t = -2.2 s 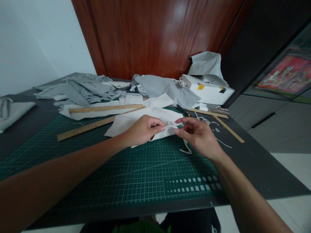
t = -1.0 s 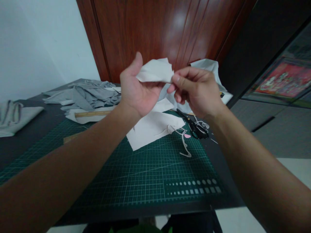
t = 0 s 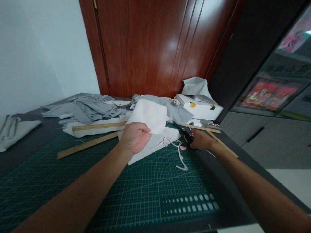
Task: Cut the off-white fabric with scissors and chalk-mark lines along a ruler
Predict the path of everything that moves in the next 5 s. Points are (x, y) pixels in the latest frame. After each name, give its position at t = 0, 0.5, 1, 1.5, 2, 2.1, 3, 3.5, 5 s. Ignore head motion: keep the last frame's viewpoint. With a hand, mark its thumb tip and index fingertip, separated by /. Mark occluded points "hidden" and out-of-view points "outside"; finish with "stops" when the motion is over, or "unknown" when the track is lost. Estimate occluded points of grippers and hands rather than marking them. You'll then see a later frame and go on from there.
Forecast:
off-white fabric piece: (149, 115) (125, 93) (136, 92) (143, 92) (130, 98) (129, 97) (124, 96) (119, 98) hidden
black tailor scissors: (185, 134) (188, 128) (153, 122) (153, 129) (145, 134) (144, 134) (145, 134) (142, 139) (139, 141)
left hand: (153, 129)/(149, 99) (134, 110)/(125, 68) unknown
right hand: (187, 142)/(188, 138) (179, 134)/(179, 132) (147, 129)/(152, 125) (146, 141)/(149, 132) (140, 146)/(144, 137) (138, 147)/(143, 138) (139, 151)/(142, 139) (136, 157)/(139, 145) (135, 159)/(139, 148)

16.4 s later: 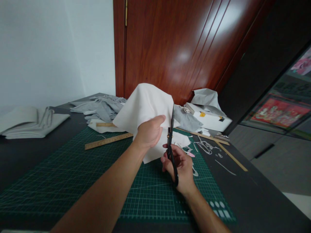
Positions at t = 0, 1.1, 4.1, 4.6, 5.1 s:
left hand: (167, 114)/(162, 117) (166, 118)/(162, 124) (166, 119)/(166, 125) stops
right hand: (159, 159)/(162, 149) (160, 158)/(163, 148) (163, 154)/(164, 151) stops

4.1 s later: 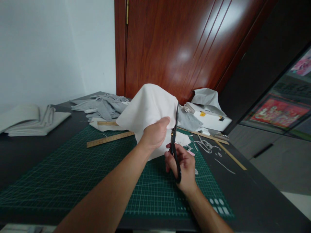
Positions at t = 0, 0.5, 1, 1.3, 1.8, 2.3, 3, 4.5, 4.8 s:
left hand: (167, 118)/(167, 124) (168, 118)/(168, 124) (168, 117)/(169, 124) (170, 119)/(171, 126) (169, 120)/(170, 128) (169, 120)/(169, 127) (170, 120)/(167, 124) (168, 119)/(162, 119) (166, 109)/(162, 105)

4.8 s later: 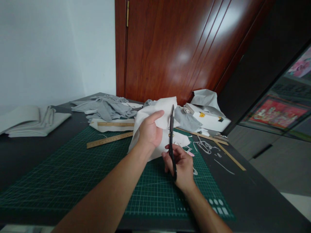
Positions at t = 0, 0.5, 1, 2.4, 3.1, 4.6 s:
off-white fabric piece: (152, 112) (153, 112) (155, 120) (151, 115) (153, 117) (153, 118)
left hand: (166, 110)/(162, 106) (164, 110)/(161, 104) (164, 109)/(162, 105) (173, 113)/(170, 114) (174, 115)/(170, 119) (174, 116)/(168, 121)

